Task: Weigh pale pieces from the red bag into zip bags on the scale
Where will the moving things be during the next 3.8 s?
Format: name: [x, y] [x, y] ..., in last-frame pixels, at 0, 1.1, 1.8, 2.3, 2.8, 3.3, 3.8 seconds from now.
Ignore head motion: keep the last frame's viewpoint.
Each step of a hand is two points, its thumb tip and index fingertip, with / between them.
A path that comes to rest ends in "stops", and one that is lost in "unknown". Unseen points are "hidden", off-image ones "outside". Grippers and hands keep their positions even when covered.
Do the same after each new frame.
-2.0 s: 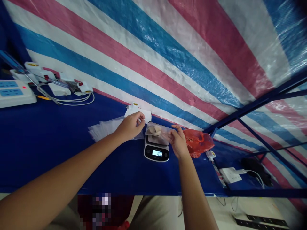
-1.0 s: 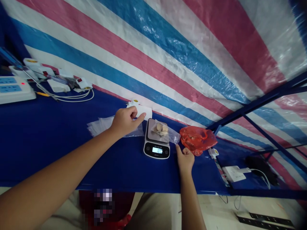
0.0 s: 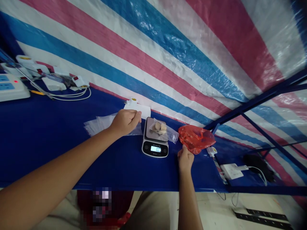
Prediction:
clear zip bag of pale pieces: [163, 130] hidden [91, 81] stops
left hand: [141, 113]/[139, 124] [140, 127]/[137, 130] [119, 113]/[116, 108] [117, 115]/[116, 113] stops

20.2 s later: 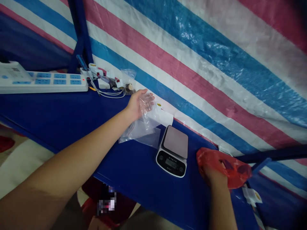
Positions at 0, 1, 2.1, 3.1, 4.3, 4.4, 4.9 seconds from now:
clear zip bag: [147, 111] [149, 112] [149, 112] [149, 113] [168, 129] [169, 132] [169, 136]
handful of pale pieces: hidden [210, 168] [204, 162] [203, 164] [231, 172] [225, 170] [222, 180]
left hand: [147, 89]/[151, 94] [149, 91]/[152, 95] [150, 91]/[151, 96] [150, 92]/[152, 98] [175, 135]/[178, 124] [175, 137]/[180, 128] [175, 140]/[181, 132]
right hand: [207, 160]/[209, 157] [208, 165]/[205, 167] [201, 163]/[198, 162] [202, 165]/[198, 161] [221, 168]/[224, 167] [216, 168]/[218, 167] [213, 178]/[212, 178]

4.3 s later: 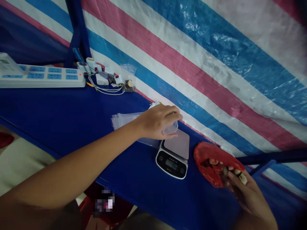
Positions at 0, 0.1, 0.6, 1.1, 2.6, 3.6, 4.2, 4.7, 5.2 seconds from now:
clear zip bag: [169, 128] [170, 132] [170, 136] [176, 138] [176, 137] [172, 131] [175, 130] [181, 137] [181, 139]
handful of pale pieces: [235, 174] [228, 173] [225, 183] [219, 137] [185, 134] hidden [169, 137] [175, 134] [178, 136]
left hand: [176, 135]/[180, 123] [177, 138]/[182, 128] [176, 141]/[183, 131] [183, 147]/[192, 129] [187, 144]/[192, 121] [186, 138]/[190, 116] [179, 132]/[184, 111] [170, 116]/[165, 105] [170, 116]/[155, 118]
right hand: [225, 171]/[227, 169] [220, 171]/[221, 169] [216, 181]/[215, 181] [203, 140]/[200, 135] [185, 126]/[185, 128] [195, 127]/[185, 125] [197, 123]/[195, 117] [202, 136]/[199, 135] [204, 144]/[202, 150]

